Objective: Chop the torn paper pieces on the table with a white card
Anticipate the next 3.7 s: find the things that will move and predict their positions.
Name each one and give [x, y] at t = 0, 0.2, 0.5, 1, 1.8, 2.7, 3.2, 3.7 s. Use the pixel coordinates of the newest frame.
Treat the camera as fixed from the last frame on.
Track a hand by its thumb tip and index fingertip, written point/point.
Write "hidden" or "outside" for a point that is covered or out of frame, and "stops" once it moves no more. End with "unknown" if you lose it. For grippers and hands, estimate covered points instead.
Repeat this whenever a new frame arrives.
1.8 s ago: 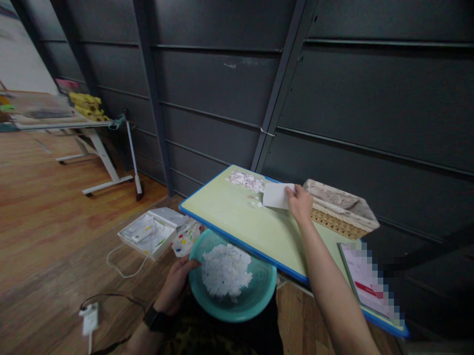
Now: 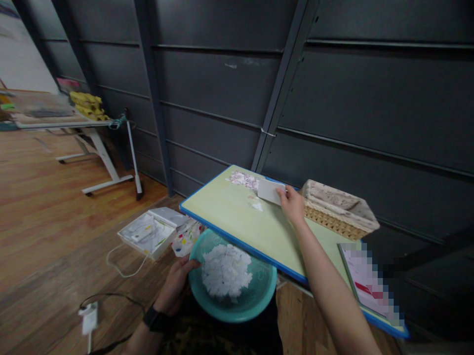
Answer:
white card: [270, 191] [272, 192] [280, 194] [283, 195] [283, 199] [275, 201] [270, 202] [269, 206]
small clump of white paper scraps: [257, 206] [257, 206] [257, 206] [257, 206] [257, 206] [255, 213] [253, 219] [252, 224]
right hand: [279, 189]/[280, 189] [280, 190]/[281, 190] [290, 190]/[291, 191] [293, 188]/[292, 193] [292, 191]/[292, 195] [281, 194]/[283, 197] [277, 195]/[277, 197] [275, 198]/[274, 199]

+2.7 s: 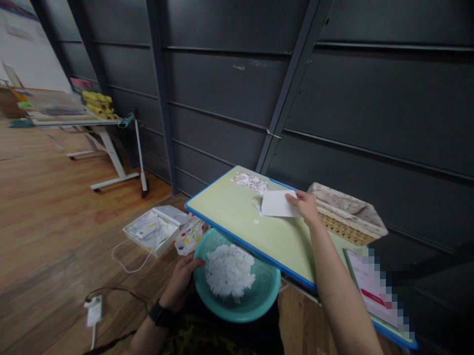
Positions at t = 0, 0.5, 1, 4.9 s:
small clump of white paper scraps: [258, 214] [257, 220] [256, 225] hidden

